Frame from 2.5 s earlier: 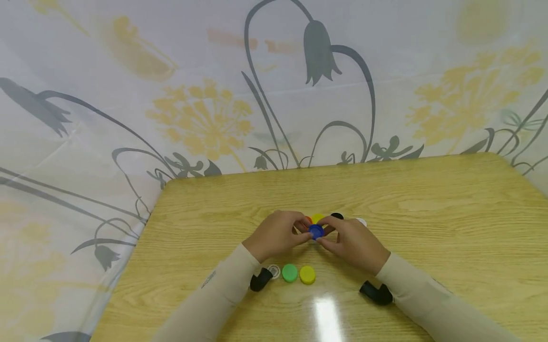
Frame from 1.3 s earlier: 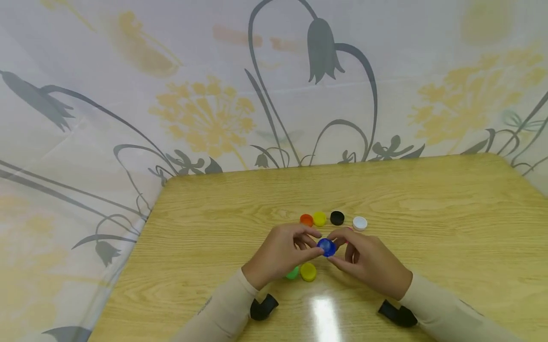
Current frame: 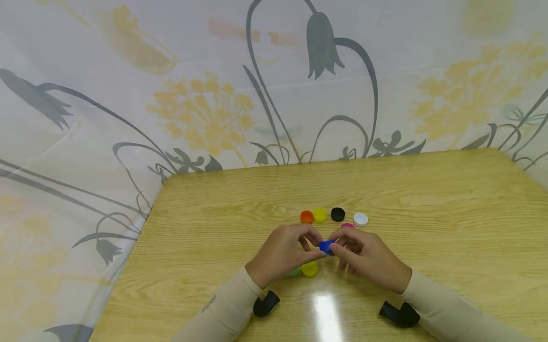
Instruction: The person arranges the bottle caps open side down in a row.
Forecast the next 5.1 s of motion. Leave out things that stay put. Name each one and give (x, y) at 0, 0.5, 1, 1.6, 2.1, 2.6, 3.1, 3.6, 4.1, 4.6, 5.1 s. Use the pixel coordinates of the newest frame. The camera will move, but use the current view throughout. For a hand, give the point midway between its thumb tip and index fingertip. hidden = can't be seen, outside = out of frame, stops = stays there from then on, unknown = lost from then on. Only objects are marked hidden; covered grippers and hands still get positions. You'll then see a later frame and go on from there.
blue bottle cap: (326, 247) (328, 246) (328, 246) (327, 246) (326, 255) (327, 260) (327, 263) (327, 267) stops
left hand: (326, 250) (326, 248) (328, 242) (328, 248) (326, 255) (327, 261) (326, 264) (326, 268) stops
right hand: (331, 245) (331, 246) (331, 246) (330, 249) (329, 256) (329, 261) (328, 264) (328, 269) stops

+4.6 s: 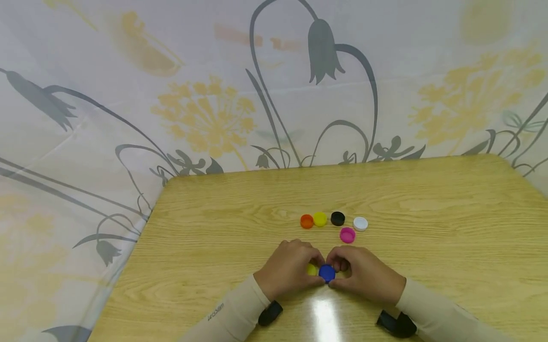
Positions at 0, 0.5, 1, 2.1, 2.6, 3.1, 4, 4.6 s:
orange bottle cap: (307, 221) (307, 221) (307, 221) (307, 221) (307, 221) (307, 218) (324, 239) (336, 257)
left hand: (326, 275) (326, 273) (310, 243) (304, 221) (306, 222) (308, 219) (325, 240) (335, 255)
right hand: (328, 275) (329, 274) (327, 255) (312, 221) (311, 223) (310, 220) (325, 239) (336, 255)

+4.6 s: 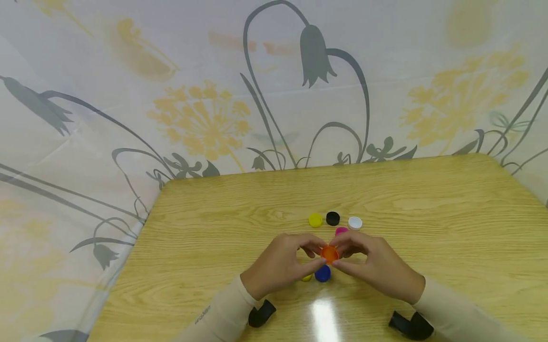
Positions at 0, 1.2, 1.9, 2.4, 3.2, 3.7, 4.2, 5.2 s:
orange bottle cap: (330, 255) (333, 261) (333, 261) (332, 262) (332, 259) (336, 258) (341, 262) (342, 271)
left hand: (329, 253) (331, 258) (331, 264) (329, 265) (330, 259) (335, 259) (340, 263) (341, 272)
right hand: (331, 254) (336, 263) (336, 261) (335, 262) (335, 260) (337, 259) (341, 264) (343, 273)

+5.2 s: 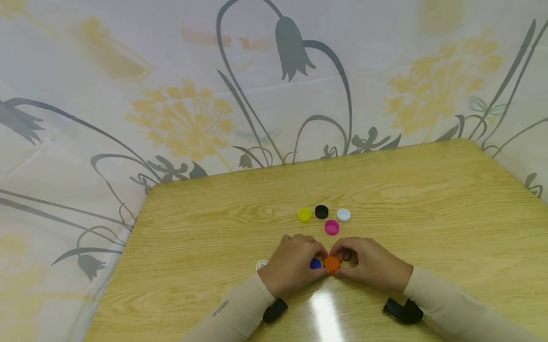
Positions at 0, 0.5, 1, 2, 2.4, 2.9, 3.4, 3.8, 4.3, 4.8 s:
left hand: (331, 265) (331, 266) (331, 266) (331, 266) (330, 259) (311, 231) (306, 216) stops
right hand: (332, 265) (332, 266) (332, 266) (332, 266) (334, 258) (330, 237) (316, 218) (312, 212) stops

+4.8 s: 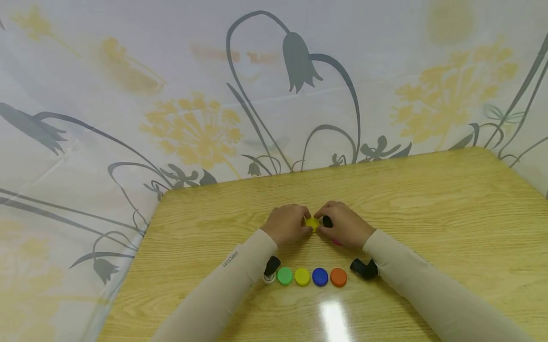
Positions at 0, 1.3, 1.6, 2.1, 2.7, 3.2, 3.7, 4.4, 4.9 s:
yellow bottle cap: (313, 223) (325, 233) (332, 243) (336, 250) (336, 254) (337, 255) (338, 252) (338, 250) (344, 256)
left hand: (313, 223) (327, 233) (333, 241) (337, 247) (336, 255) (336, 257) (337, 253) (338, 250) (343, 257)
right hand: (318, 223) (329, 233) (335, 242) (340, 251) (340, 253) (341, 254) (339, 250) (339, 251) (344, 256)

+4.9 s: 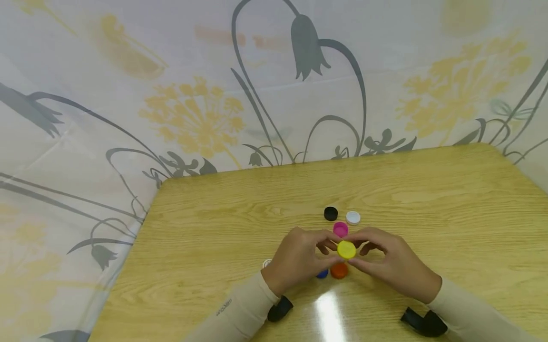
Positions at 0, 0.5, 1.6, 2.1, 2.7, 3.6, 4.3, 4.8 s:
yellow bottle cap: (347, 250) (354, 253) (360, 263) (359, 266) stops
left hand: (344, 251) (352, 253) (358, 262) (357, 266) stops
right hand: (346, 250) (353, 254) (359, 264) (358, 269) (357, 272) (357, 271) stops

